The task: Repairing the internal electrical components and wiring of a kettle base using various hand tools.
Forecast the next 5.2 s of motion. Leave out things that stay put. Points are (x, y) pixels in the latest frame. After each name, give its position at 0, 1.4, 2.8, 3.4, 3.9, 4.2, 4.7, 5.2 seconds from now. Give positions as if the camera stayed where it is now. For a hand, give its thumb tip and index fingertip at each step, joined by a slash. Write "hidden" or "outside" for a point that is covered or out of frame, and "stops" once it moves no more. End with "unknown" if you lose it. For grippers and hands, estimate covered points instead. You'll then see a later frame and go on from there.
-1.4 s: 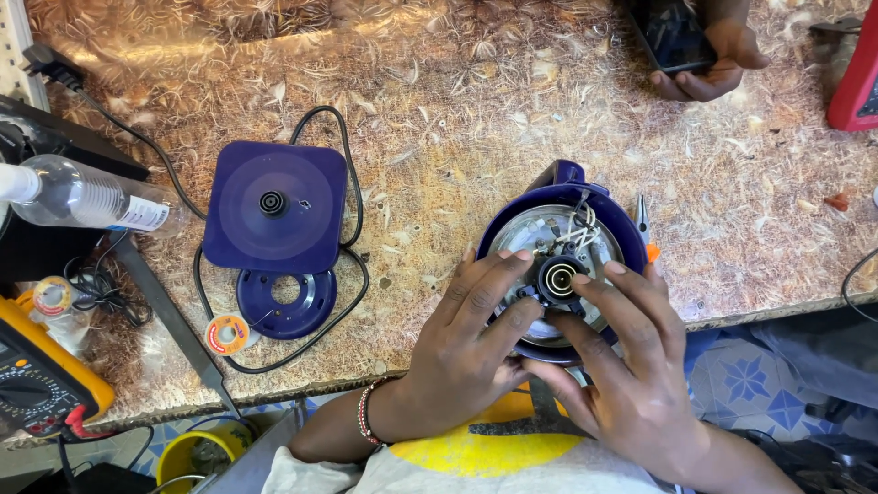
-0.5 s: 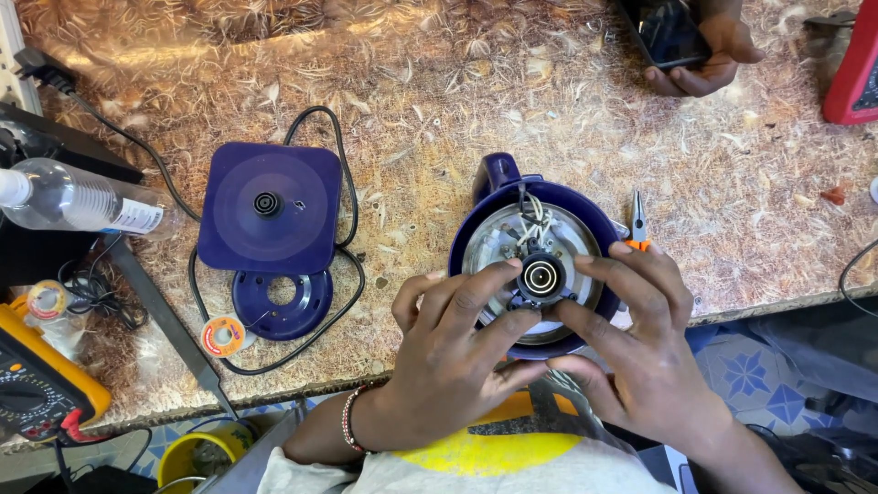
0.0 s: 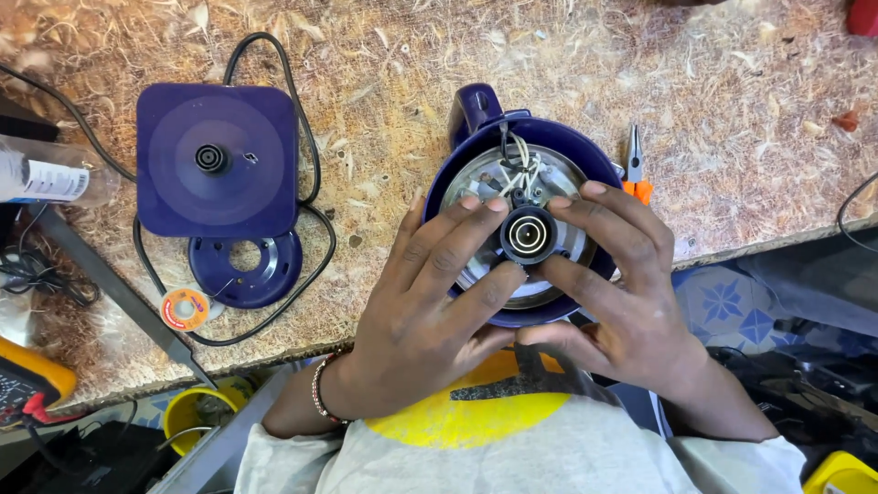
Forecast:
orange-handled needle-nose pliers: (637, 188) (637, 188) (637, 188) (637, 188) (637, 188) (637, 188) (684, 189) (699, 212)
left hand: (544, 323)/(523, 263) (542, 310)/(521, 275) (551, 320)/(524, 272) (549, 316)/(524, 274) (555, 311)/(527, 279) (567, 315)/(526, 257) outside (537, 440)/(576, 462)
right hand: (523, 349)/(542, 266) (521, 343)/(551, 268) (517, 345)/(553, 269) (521, 342)/(555, 268) (525, 344)/(557, 273) (690, 212)/(703, 215) (712, 192)/(693, 205) unknown

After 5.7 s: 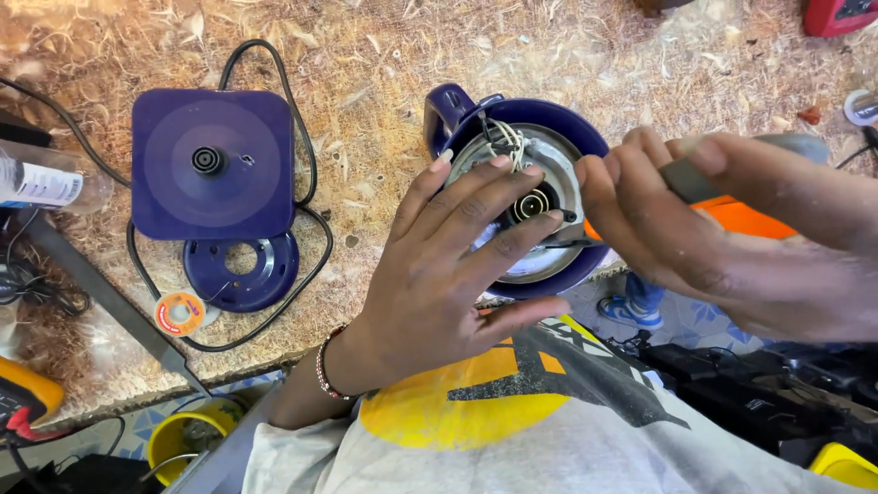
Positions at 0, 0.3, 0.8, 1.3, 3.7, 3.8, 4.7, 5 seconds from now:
dark blue kettle with exposed wiring: (524, 196) (525, 197) (529, 182) (504, 115) (511, 228) stops
orange-handled needle-nose pliers: (713, 215) (683, 211) (584, 236) hidden hidden hidden (540, 164) (542, 156)
left hand: (573, 304)/(560, 213) (572, 303)/(561, 216) (590, 270)/(579, 213) (534, 245)/(517, 242) (545, 237)/(523, 202) (542, 233)/(525, 193) (523, 217)/(480, 204) (526, 217)/(516, 188)
right hand: (702, 133)/(702, 90) (710, 105)/(701, 94) (693, 219)/(711, 244) (604, 239)/(621, 283) unknown

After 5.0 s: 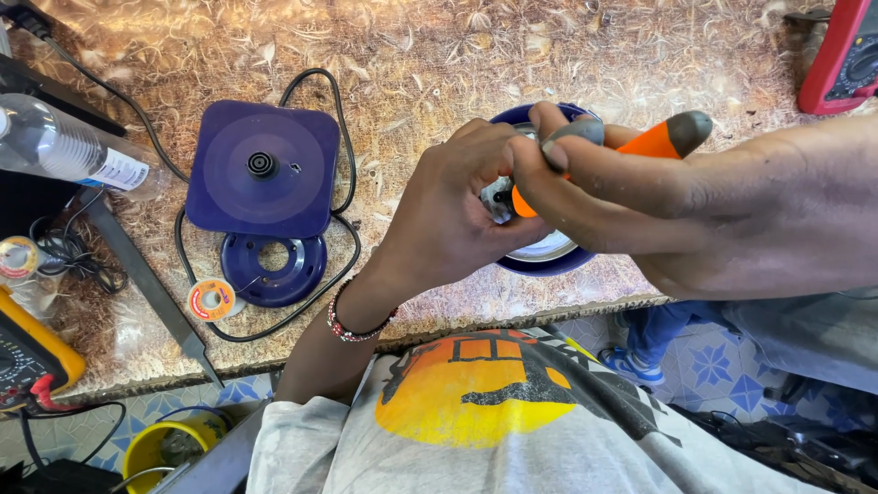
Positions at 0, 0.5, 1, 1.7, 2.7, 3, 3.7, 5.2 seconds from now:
dark blue kettle with exposed wiring: (539, 220) (545, 194) (559, 198) (557, 217) (545, 221) (547, 226) (546, 224) (546, 191)
orange-handled needle-nose pliers: (576, 162) (564, 226) (591, 189) (594, 166) (575, 168) (554, 170) (560, 180) hidden
left hand: (559, 209)/(554, 181) (563, 238)/(581, 198) (577, 238)/(587, 197) (571, 226)/(577, 216) (551, 224)/(559, 208) (547, 227)/(567, 198) (549, 232)/(567, 207) (562, 238)/(577, 201)
right hand: (678, 218)/(629, 139) (557, 254)/(709, 238) (652, 208)/(713, 222) (678, 194)/(699, 135) (620, 210)/(597, 113) (638, 207)/(572, 122) (662, 229)/(648, 164) unknown

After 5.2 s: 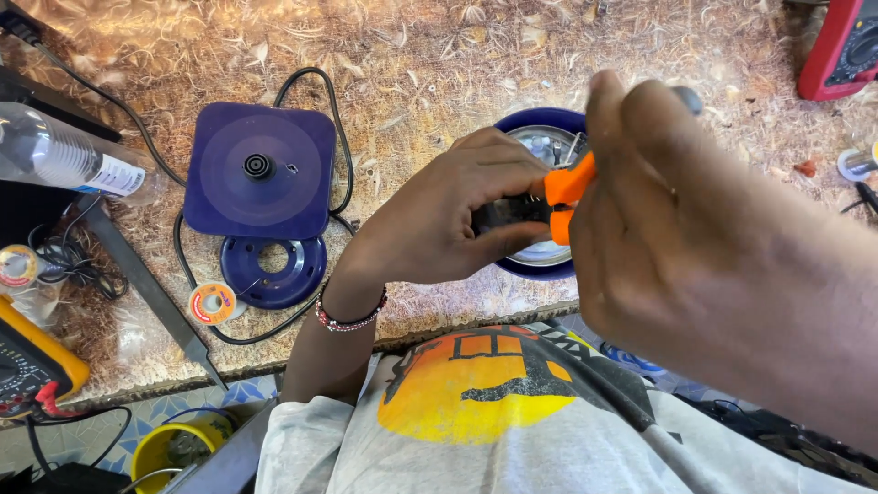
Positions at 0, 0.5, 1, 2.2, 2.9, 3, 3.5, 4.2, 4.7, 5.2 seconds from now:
dark blue kettle with exposed wiring: (539, 195) (540, 203) (539, 217) (559, 199) (560, 187) (562, 190) (561, 194) (569, 194) (567, 195) (577, 196)
orange-handled needle-nose pliers: hidden hidden (576, 193) (671, 226) (665, 222) (667, 221) (674, 205) stops
left hand: (555, 242)/(570, 204) (555, 238)/(569, 215) (543, 231)/(566, 197) (564, 217)/(566, 193) (564, 276)/(532, 207) (563, 281)/(534, 209) (560, 286)/(529, 214) (547, 275)/(538, 220) (547, 281)/(538, 224) (563, 271)/(554, 225)

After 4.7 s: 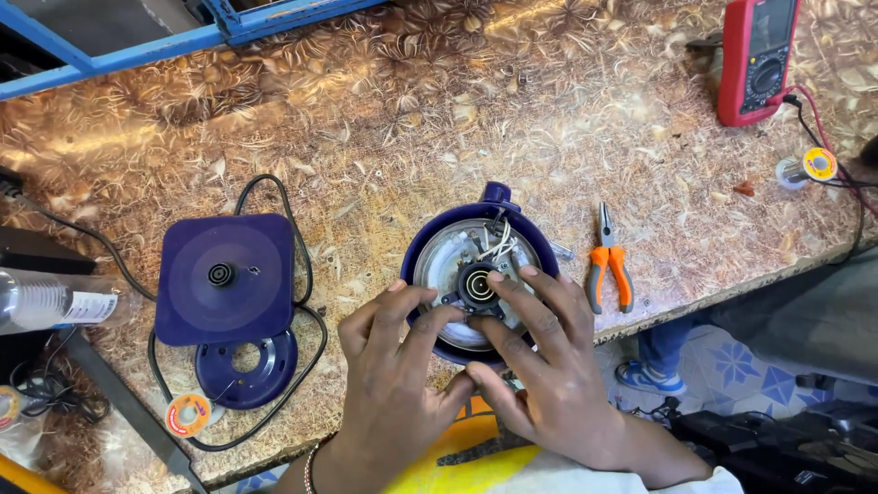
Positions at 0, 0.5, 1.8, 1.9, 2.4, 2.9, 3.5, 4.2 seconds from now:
dark blue kettle with exposed wiring: (480, 283) (488, 283) (470, 279) (471, 280) (470, 288) (468, 289) (464, 298) (463, 298)
orange-handled needle-nose pliers: (606, 257) (606, 257) (606, 257) (606, 257) (614, 255) (672, 284) (563, 264) (555, 258)
left hand: (479, 363)/(458, 313) (489, 354)/(470, 314) (450, 285)/(428, 204) (451, 295)/(418, 215) (464, 298)/(429, 213) (511, 334)/(487, 241) (496, 336)/(479, 267) (493, 336)/(479, 270)
right hand: (471, 366)/(479, 322) (479, 367)/(487, 322) (595, 245)/(579, 227) (611, 252)/(624, 240) (613, 267)/(617, 281) (703, 278)/(689, 252) (568, 227)/(493, 230) (603, 247)/(535, 214)

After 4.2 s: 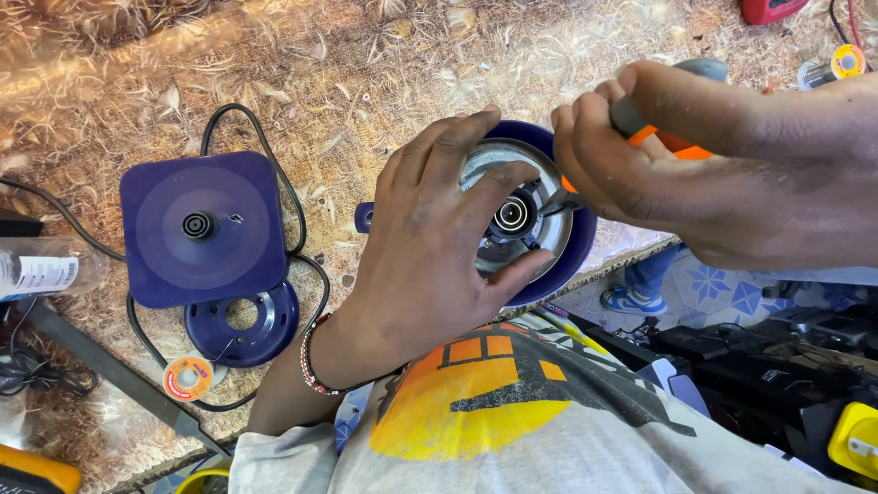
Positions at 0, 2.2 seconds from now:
orange-handled needle-nose pliers: (624, 154) (613, 189)
left hand: (547, 254)/(530, 176) (555, 237)/(535, 161)
right hand: (681, 137)/(599, 100) (690, 156)/(700, 138)

